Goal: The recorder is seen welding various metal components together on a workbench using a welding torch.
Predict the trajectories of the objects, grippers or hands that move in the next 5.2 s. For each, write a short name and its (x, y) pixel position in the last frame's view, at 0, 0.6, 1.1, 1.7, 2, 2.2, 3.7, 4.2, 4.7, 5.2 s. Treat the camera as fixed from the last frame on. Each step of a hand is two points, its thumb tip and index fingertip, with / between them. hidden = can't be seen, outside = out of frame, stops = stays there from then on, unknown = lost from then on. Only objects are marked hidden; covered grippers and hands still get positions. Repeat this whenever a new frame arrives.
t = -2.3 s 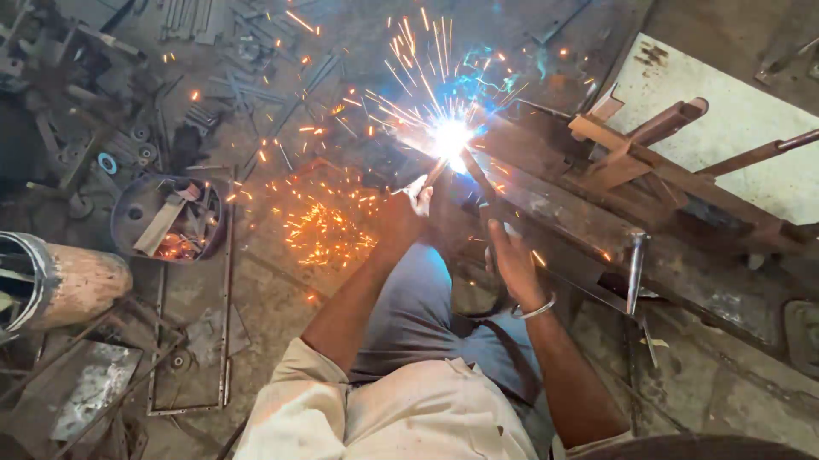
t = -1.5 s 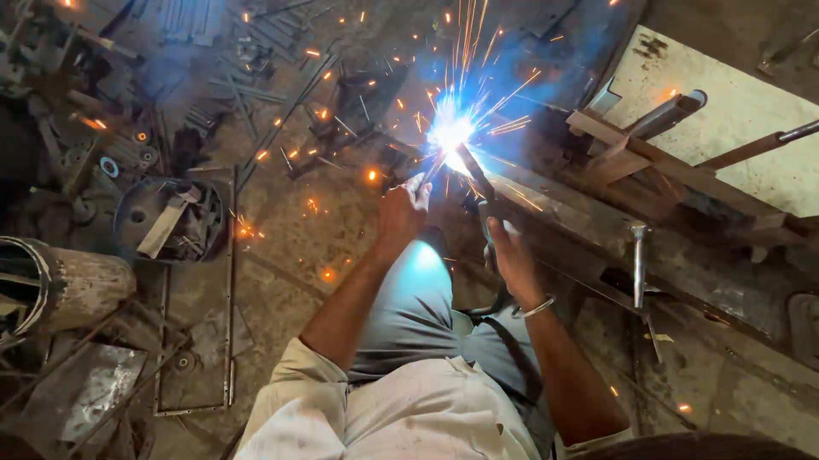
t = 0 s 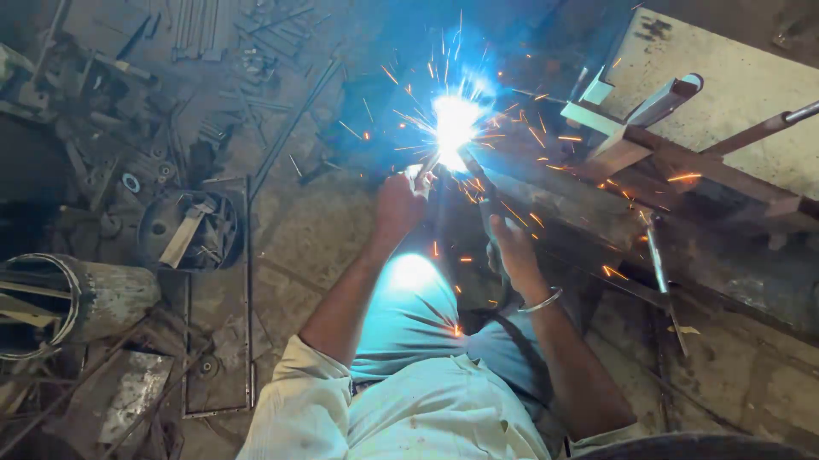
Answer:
welding torch: (490, 207) (488, 211) (486, 207) (486, 209) (494, 208) (521, 214) (503, 234) (503, 229) (502, 238) (525, 247)
flat steel bar with end pins: (557, 192) (557, 191) (557, 187) (551, 183) (552, 184) (553, 187) (279, 266) (358, 130) stops
left hand: (426, 174)/(423, 167) (427, 168)/(423, 167) (429, 161)/(421, 161) (434, 148)/(429, 144) (440, 143)/(434, 147) (448, 143)/(444, 141) (225, 248)/(228, 262) (299, 235)/(301, 250) (273, 73)/(254, 59) (329, 220)/(327, 219)
right hand: (496, 217)/(489, 233) (495, 218)/(486, 231) (494, 218)/(488, 235) (491, 218)/(485, 237) (497, 222)/(491, 230) (516, 235)/(505, 241) (504, 264)/(494, 265) (503, 263)/(493, 269) (500, 269)/(491, 264) (525, 275)/(511, 269)

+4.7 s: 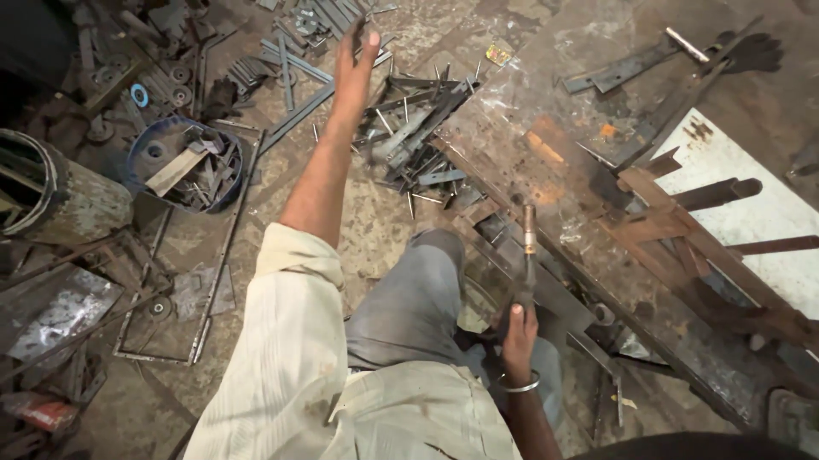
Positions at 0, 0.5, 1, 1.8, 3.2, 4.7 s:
welding torch: (527, 275) (546, 291) outside (775, 258) (792, 277) (790, 282)
flat steel bar with end pins: (668, 109) (668, 109) (668, 109) (668, 109) (668, 109) (678, 151)
left hand: (373, 42)/(356, 23) (361, 200)/(357, 199) (395, 182)/(396, 182) (460, 152)/(458, 149) (625, 134)/(616, 119) (617, 185)/(601, 175)
right hand: (517, 304)/(507, 296) (539, 317)/(525, 307) outside (741, 260)/(780, 263) (760, 277)/(802, 285) (768, 281)/(799, 289)

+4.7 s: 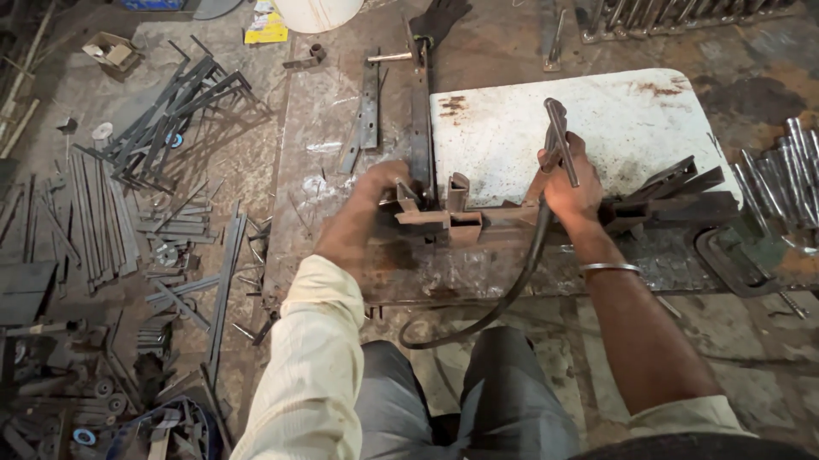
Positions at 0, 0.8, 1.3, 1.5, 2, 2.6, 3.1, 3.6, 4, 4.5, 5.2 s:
welding torch: (555, 138) (556, 134) (551, 133) (550, 133) (546, 138) (546, 130) (590, 121) (675, 392) (524, 378) (434, 393) (465, 394)
flat steel bar with end pins: (421, 121) (426, 133) (415, 136) (413, 134) (386, 140) (253, 227) (240, 369) (381, 346) (376, 355) (395, 344) (415, 326)
left hand: (414, 180)/(401, 182) (382, 189)/(384, 181) (400, 171)/(399, 175) (422, 186)/(413, 178) (334, 149)/(348, 165) (51, 262)/(80, 289) (4, 365)/(37, 396) (261, 264)/(272, 276) (294, 271)/(292, 266) (304, 270)/(303, 264) (314, 266)/(311, 261)
right hand: (541, 152)/(567, 134) (540, 150)/(570, 132) (537, 150)/(563, 132) (536, 151)/(563, 134) (536, 150)/(558, 136) (539, 145)/(558, 129) (570, 143)/(588, 120) (662, 426)/(631, 387) (520, 423)/(508, 409) (448, 442)/(448, 441) (471, 433)/(469, 427)

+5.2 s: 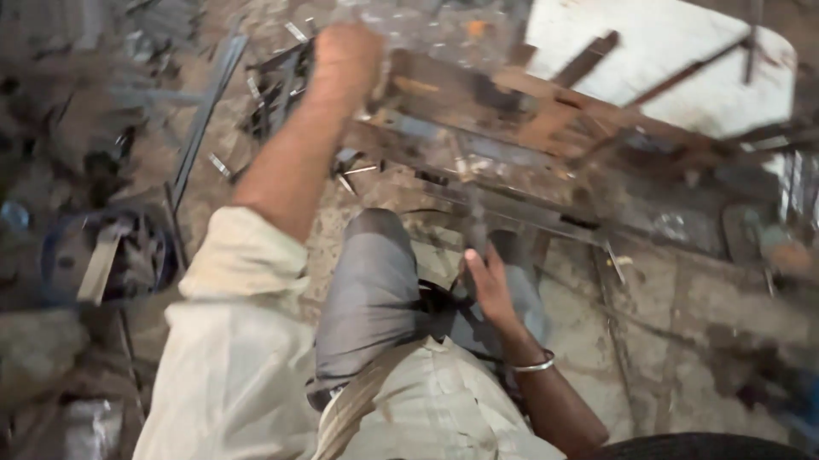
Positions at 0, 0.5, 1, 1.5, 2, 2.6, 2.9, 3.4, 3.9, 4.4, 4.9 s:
welding torch: (475, 224) (478, 230) (486, 228) (495, 226) (462, 219) (449, 192) (450, 192) (448, 205) (445, 190) (430, 189) (423, 184)
flat steel bar with end pins: (467, 143) (476, 136) (461, 140) (430, 148) (474, 149) (484, 160) (481, 158) (468, 167) (480, 164) (484, 161) (485, 159)
left hand: (363, 63)/(361, 56) (377, 53)/(365, 17) (366, 82)/(355, 87) (319, 76)/(319, 89) (385, 48)/(373, 42) (382, 80)/(380, 75) (371, 100)/(370, 97) (336, 190)/(334, 173) (380, 83)/(382, 80) (383, 81)/(382, 71) (387, 80)/(383, 71)
right hand: (471, 252)/(466, 251) (469, 260)/(467, 250) (475, 261)/(470, 255) (485, 255)/(479, 247) (460, 255)/(453, 257) (455, 214)/(451, 227) (455, 219)/(450, 228) (451, 232)/(444, 234) (451, 215)/(457, 223) (437, 203)/(438, 218) (429, 203)/(434, 208)

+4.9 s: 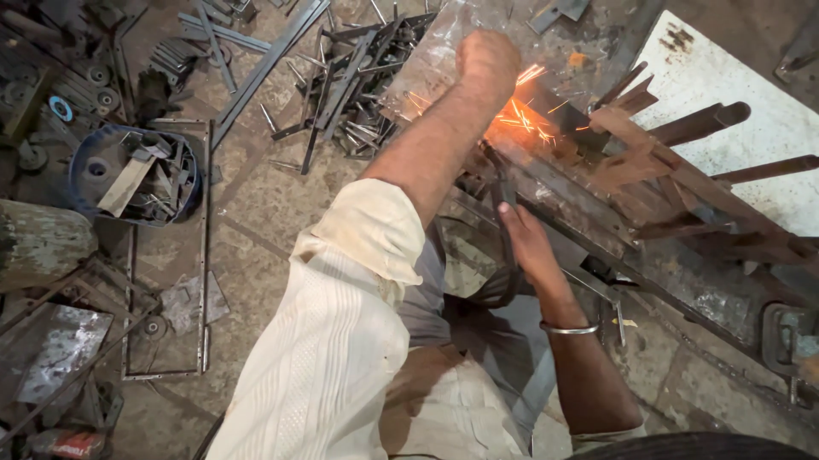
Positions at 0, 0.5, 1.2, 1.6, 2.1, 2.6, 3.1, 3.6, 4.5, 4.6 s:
welding torch: (502, 185) (500, 186) (503, 185) (504, 185) (505, 185) (507, 185) (549, 230) (588, 324) (607, 373) (604, 368)
flat steel bar with end pins: (561, 183) (559, 182) (561, 179) (562, 180) (561, 180) (563, 181) (551, 178) (591, 206) (614, 238) (615, 233)
left hand: (496, 76)/(494, 66) (497, 67)/(497, 63) (497, 68)/(495, 61) (498, 66)/(495, 63) (494, 70)/(492, 65) (494, 72)/(492, 68) (494, 65)/(493, 63) (567, 156)/(559, 141) (698, 237)/(660, 238) (682, 182)/(645, 205)
right hand: (505, 205)/(500, 213) (501, 200)/(493, 216) (505, 199)/(499, 214) (506, 199)/(500, 214) (508, 197)/(499, 213) (509, 199)/(500, 214) (534, 256)/(518, 263) (561, 336)/(539, 321) (608, 380)/(573, 354) (603, 373)/(567, 350)

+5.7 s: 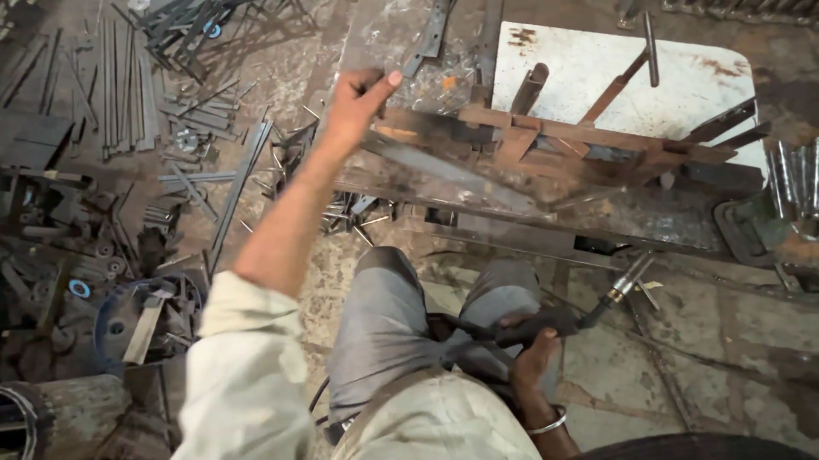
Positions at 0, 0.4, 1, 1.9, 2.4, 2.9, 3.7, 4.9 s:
welding torch: (563, 319) (530, 266) (440, 204) (419, 209) stops
flat steel bar with end pins: (448, 171) (472, 177) (465, 174) stops
left hand: (394, 77)/(378, 104) (387, 123)/(378, 126) (365, 174)/(359, 165) (358, 199)/(349, 187) (355, 199)/(348, 186) (352, 195)/(344, 182) (352, 192)/(344, 180) (354, 185)/(346, 174)
right hand: (554, 332)/(524, 318) (515, 287)/(494, 294) (446, 219)/(440, 236) (426, 220)/(422, 228) (421, 214)/(420, 233) (421, 214)/(418, 228) (420, 216)/(421, 234) (422, 218)/(422, 236)

